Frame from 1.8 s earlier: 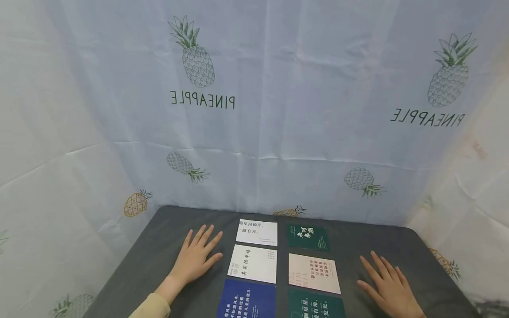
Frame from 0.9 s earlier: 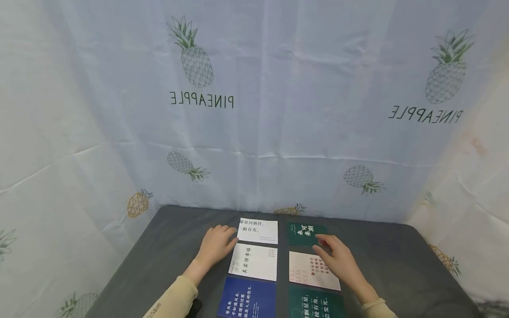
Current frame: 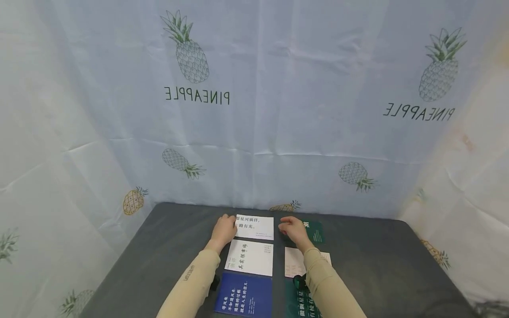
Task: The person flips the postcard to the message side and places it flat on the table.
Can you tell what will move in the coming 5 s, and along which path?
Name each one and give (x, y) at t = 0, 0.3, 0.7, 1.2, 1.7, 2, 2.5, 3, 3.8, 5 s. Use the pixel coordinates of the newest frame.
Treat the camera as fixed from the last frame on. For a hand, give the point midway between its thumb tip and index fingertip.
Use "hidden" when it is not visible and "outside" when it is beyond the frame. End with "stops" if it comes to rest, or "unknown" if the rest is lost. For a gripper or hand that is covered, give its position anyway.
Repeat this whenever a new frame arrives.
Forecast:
white postcard with horizontal black text: (254, 227) (254, 226) (255, 226) (255, 225) (257, 214) (257, 215) (259, 216) (256, 222) stops
left hand: (234, 226) (233, 225) (232, 224) (232, 221) (236, 214) (235, 212) (239, 219) (235, 225) (235, 230) (264, 224)
right hand: (280, 225) (276, 224) (277, 228) (275, 227) (279, 216) (280, 217) (277, 222) (273, 231) (272, 235) (292, 222)

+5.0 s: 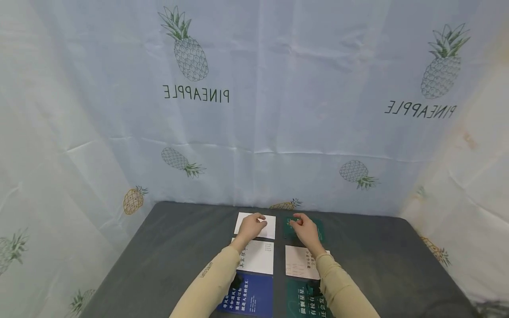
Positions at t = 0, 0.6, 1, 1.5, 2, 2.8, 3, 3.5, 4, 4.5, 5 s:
left hand: (265, 223) (284, 229) (282, 223) (285, 227) (283, 224) (282, 219) (281, 219) (284, 229) (286, 233) stops
right hand: (293, 220) (329, 230) (330, 230) (330, 235) (328, 228) (329, 223) (327, 225) (328, 231) (327, 237) stops

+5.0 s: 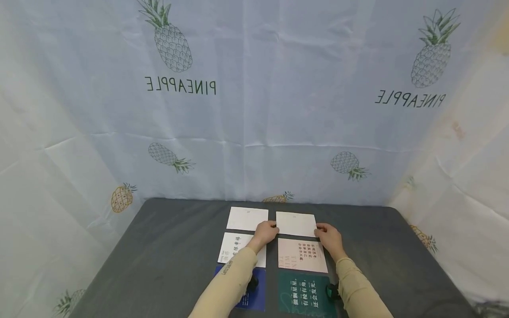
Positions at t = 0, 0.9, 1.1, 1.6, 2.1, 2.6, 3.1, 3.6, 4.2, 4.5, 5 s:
white postcard with green calligraphy: (243, 249) (243, 249) (243, 249) (243, 249) (243, 249) (242, 249) (245, 250) (243, 250) (243, 243) (244, 235) (244, 237)
left hand: (277, 228) (262, 225) (255, 230) (237, 240) (220, 246) (220, 247) (222, 247) (221, 245) (220, 241) (219, 233) (220, 239)
right hand: (319, 230) (290, 223) (280, 225) (268, 240) (264, 247) (264, 248) (261, 253) (262, 251) (266, 242) stops

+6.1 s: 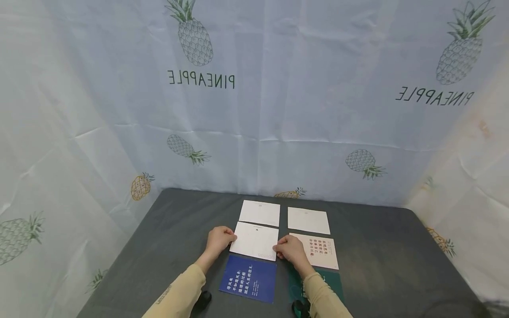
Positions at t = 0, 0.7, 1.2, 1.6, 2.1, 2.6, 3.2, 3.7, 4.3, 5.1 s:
pink postcard with red text: (313, 251) (313, 251) (313, 251) (313, 251) (313, 251) (313, 251) (311, 250) (314, 250) (313, 247) (315, 234)
left hand: (233, 240) (233, 243) (232, 242) (239, 241) (271, 240) (288, 248) (288, 249) (292, 247) (291, 244) (293, 230)
right hand: (276, 251) (276, 251) (276, 251) (276, 248) (299, 241) (330, 246) (337, 252) (337, 253) (339, 250) (344, 233)

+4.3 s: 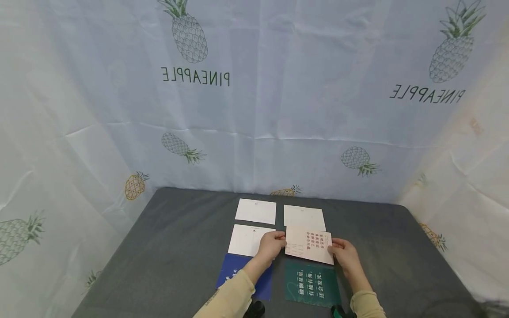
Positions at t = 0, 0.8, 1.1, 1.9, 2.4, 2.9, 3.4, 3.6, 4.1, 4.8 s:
pink postcard with red text: (309, 245) (311, 232) (312, 232) (309, 242) (309, 246) stops
left hand: (287, 242) (289, 228) (288, 230) (287, 242) (286, 248) (285, 251) (284, 247) (284, 246) (285, 244) (266, 242)
right hand: (334, 247) (340, 230) (336, 235) (336, 248) (333, 253) (332, 253) (331, 253) (331, 253) (331, 252) (319, 249)

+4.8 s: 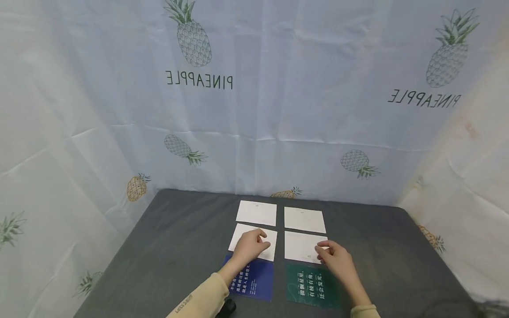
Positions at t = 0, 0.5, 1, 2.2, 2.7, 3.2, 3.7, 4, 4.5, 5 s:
blue postcard with white text: (246, 276) (246, 276) (246, 276) (247, 277) (247, 259) (248, 262) (247, 273) (246, 279) stops
left hand: (268, 243) (238, 257) (226, 273) (221, 272) (221, 258) (223, 261) (224, 271) (223, 277) stops
right hand: (319, 250) (284, 266) (278, 276) (273, 282) (273, 266) (274, 267) (272, 275) (271, 282) stops

